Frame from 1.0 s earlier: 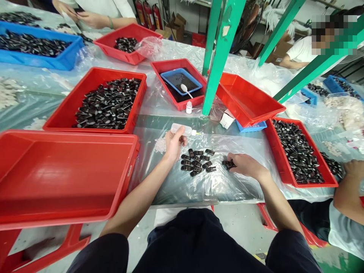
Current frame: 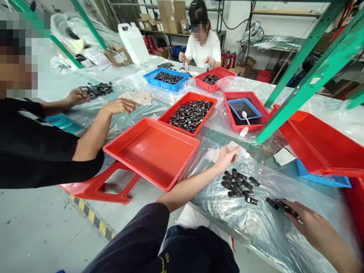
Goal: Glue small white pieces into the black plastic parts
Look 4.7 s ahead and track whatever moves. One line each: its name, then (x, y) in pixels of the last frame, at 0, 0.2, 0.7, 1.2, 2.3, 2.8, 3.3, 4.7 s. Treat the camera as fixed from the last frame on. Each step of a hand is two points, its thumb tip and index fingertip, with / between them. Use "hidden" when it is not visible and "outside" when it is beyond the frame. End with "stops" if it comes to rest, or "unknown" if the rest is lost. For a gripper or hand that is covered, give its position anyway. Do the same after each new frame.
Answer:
translucent glue bottle: (238, 149) (238, 149) (237, 149) (237, 150) (240, 152) (242, 155) stops
black plastic part: (283, 205) (289, 204) (276, 163) (276, 170) (259, 170) (257, 171) (258, 171) (262, 168)
left hand: (245, 145)/(239, 152) (246, 145)/(239, 153) (244, 146)/(237, 151) (243, 145)/(236, 152) (248, 149)/(241, 154) (251, 154)/(242, 157) stops
right hand: (284, 209)/(277, 205) (288, 212)/(284, 203) (272, 161)/(275, 163) (272, 167)/(267, 169) (260, 172)/(253, 168) (260, 173)/(253, 170) (261, 173)/(253, 170) (264, 171)/(258, 164)

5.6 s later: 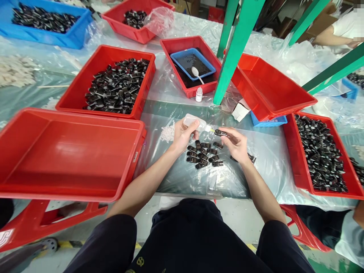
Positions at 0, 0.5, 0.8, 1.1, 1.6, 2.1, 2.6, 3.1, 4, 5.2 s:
black plastic part: (220, 133) (220, 131) (215, 135) (212, 136) stops
black plastic part: hidden hidden hidden (235, 159) (233, 157) (233, 133) (234, 124) (229, 130) (235, 134) (217, 135)
left hand: (203, 120)/(199, 124) (200, 117)/(198, 124) (197, 114)/(194, 123) (197, 114)/(194, 123) (195, 113)/(193, 123) (196, 116)/(192, 122) (196, 113)/(192, 123) (196, 113)/(193, 122) (195, 113)/(193, 123) (204, 120)/(200, 126)
right hand: (219, 136)/(216, 130) (220, 134)/(219, 129) (213, 136)/(213, 134) (218, 135)/(219, 138) (230, 161)/(235, 158) (225, 132)/(231, 133) (232, 125)/(231, 123) (224, 130)/(228, 131) (226, 129)/(228, 133) (218, 138)/(217, 136)

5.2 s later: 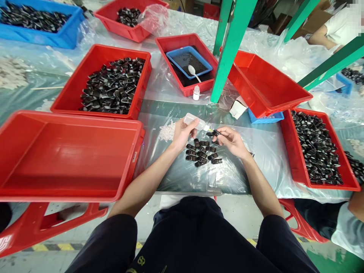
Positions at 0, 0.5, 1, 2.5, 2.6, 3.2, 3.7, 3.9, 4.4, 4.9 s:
translucent glue bottle: (196, 122) (196, 123) (196, 123) (195, 121) (194, 121) (194, 121) (188, 118) stops
black plastic part: (216, 133) (216, 133) (216, 134) (218, 131) (218, 131) (217, 131) (215, 133) (212, 144) hidden hidden
left hand: (202, 118)/(198, 124) (203, 119)/(198, 125) (204, 119)/(197, 126) (201, 118)/(198, 123) (201, 118)/(198, 123) (200, 117)/(197, 124) (193, 112)/(190, 121) stops
right hand: (216, 136)/(215, 133) (216, 136)/(215, 134) (217, 136)/(215, 135) (218, 134)/(213, 129) (218, 134)/(213, 129) (216, 136)/(213, 129) (215, 136)/(212, 132) (217, 143)/(212, 143) (230, 133)/(230, 137) (239, 157)/(239, 154)

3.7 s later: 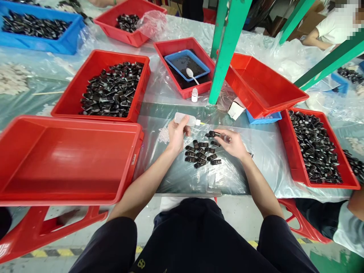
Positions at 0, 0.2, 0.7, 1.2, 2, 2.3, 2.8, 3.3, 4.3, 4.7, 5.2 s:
black plastic part: (214, 134) (211, 145) hidden hidden hidden hidden hidden hidden hidden hidden hidden
black plastic part: hidden hidden (238, 153) (239, 156) (225, 119) (227, 126) (226, 132) (213, 132) stops
left hand: (191, 114)/(189, 123) (189, 113)/(187, 123) (188, 111)/(187, 123) (189, 112)/(188, 123) (187, 112)/(187, 122) (189, 112)/(187, 122) (188, 111)/(186, 123) (193, 116)/(191, 124) (198, 118)/(193, 126) stops
right hand: (214, 137)/(211, 133) (215, 144)/(211, 144) (229, 134)/(228, 138) (238, 157)/(238, 155) (228, 124)/(220, 118) (223, 127)/(221, 127) (219, 129)/(221, 135) (211, 134)/(207, 130) (213, 133)/(207, 130) stops

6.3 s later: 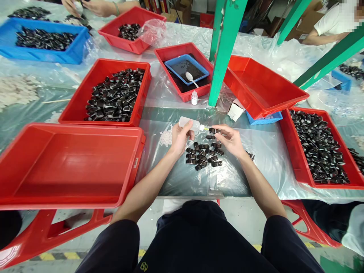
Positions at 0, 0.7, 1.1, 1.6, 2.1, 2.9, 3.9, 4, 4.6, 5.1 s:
black plastic part: hidden hidden hidden hidden hidden hidden (245, 152) (244, 151) (222, 128) (225, 134)
left hand: (195, 119)/(193, 127) (196, 120)/(194, 126) (196, 120)/(194, 126) (196, 121)/(195, 127) (196, 121)/(193, 127) (189, 116)/(189, 124) (183, 115)/(187, 120) (184, 116)/(187, 120) (180, 114)/(186, 117) (180, 114)/(185, 117)
right hand: (212, 134)/(210, 129) (212, 135)/(211, 130) (213, 135)/(210, 130) (212, 135)/(211, 130) (212, 136)/(211, 130) (212, 135)/(212, 130) (244, 154)/(244, 152) (244, 155)/(245, 154) (220, 128)/(216, 130) (219, 130)/(221, 137)

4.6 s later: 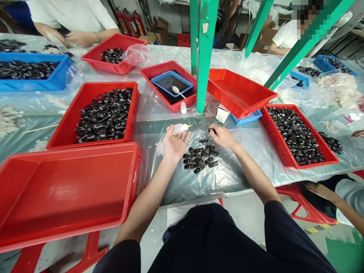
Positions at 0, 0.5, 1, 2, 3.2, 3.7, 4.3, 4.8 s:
black plastic part: (212, 130) (216, 136) (205, 134) stops
left hand: (173, 123)/(178, 125) (173, 123)/(177, 126) (180, 123)/(182, 129) (187, 126)/(186, 129) (188, 126)/(187, 131) (188, 125)/(186, 132) (187, 126)/(186, 130) (184, 125)/(185, 129)
right hand: (210, 131)/(207, 133) (210, 134)/(213, 139) (205, 137)/(201, 135) (205, 137)/(201, 135) (206, 137)/(201, 136) (206, 137)/(201, 136) (207, 135)/(200, 134) (205, 137)/(202, 132)

